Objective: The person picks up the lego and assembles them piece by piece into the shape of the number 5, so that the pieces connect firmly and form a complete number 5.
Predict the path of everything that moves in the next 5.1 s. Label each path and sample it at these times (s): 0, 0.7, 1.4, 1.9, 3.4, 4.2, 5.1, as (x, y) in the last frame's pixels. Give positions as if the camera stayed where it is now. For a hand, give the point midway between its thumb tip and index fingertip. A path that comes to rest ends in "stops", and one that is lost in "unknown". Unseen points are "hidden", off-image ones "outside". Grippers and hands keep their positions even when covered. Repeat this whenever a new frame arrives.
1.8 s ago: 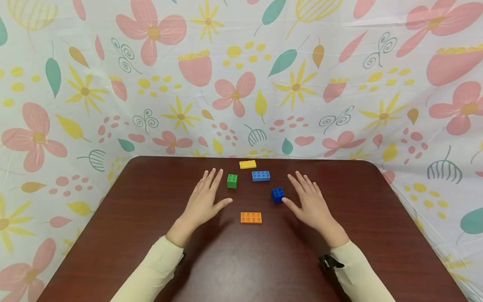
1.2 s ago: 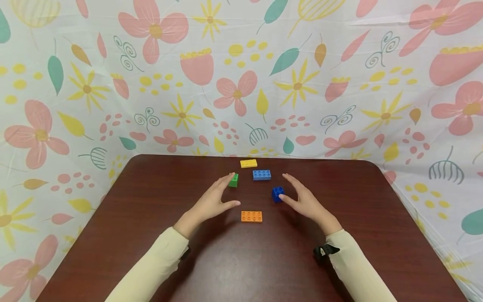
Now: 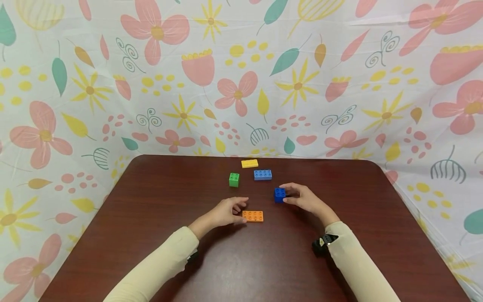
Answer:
dark blue square brick: (280, 195) (278, 195) (274, 195) (263, 199) (257, 210) stops
right hand: (290, 193) (287, 194) (283, 193) (274, 197) (267, 208) stops

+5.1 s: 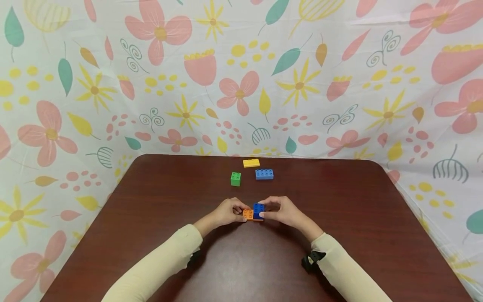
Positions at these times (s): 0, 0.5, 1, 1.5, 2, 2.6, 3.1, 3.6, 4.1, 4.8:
left hand: (256, 215) (256, 215) (256, 216) (255, 212) (252, 194) (244, 173) (244, 175) (244, 177) (245, 174) (255, 168)

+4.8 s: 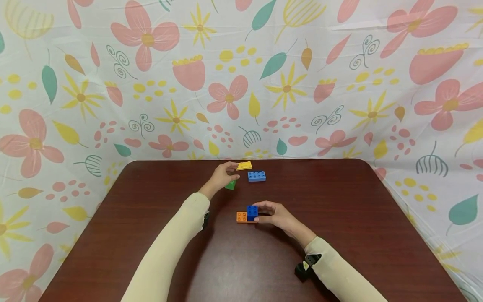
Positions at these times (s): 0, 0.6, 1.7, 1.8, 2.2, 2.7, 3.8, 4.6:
left hand: (246, 171) (258, 171) (261, 176) (262, 178) (262, 179) (262, 177) (255, 173) (253, 183)

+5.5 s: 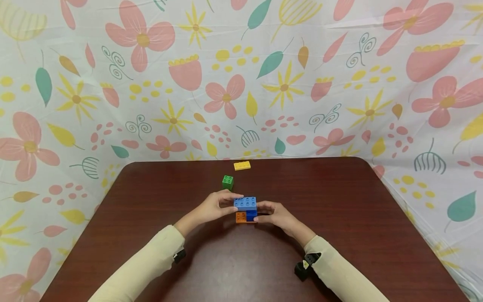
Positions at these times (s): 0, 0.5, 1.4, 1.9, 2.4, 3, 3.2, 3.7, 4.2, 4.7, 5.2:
left hand: (248, 203) (250, 207) (256, 209) (257, 208) (257, 209) (257, 208) (257, 209) (257, 209) (255, 204) (246, 186) (235, 169)

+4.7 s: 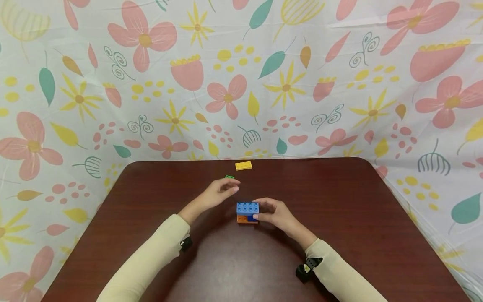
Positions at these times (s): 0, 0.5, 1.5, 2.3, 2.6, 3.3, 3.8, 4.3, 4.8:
green square brick: (229, 177) (229, 177) (229, 182) (228, 183) (228, 183) (231, 187) (238, 198) (240, 201) (242, 201)
left hand: (248, 186) (237, 170) (239, 178) (237, 182) (237, 183) (241, 186) (247, 198) (249, 202) (251, 201)

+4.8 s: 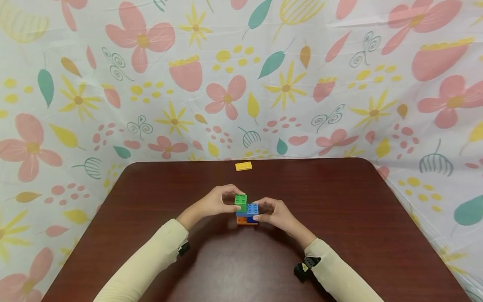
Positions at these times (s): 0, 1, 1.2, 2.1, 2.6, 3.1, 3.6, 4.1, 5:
right hand: (260, 212) (261, 212) (260, 212) (260, 212) (260, 212) (260, 212) (261, 213) (260, 212) (263, 164)

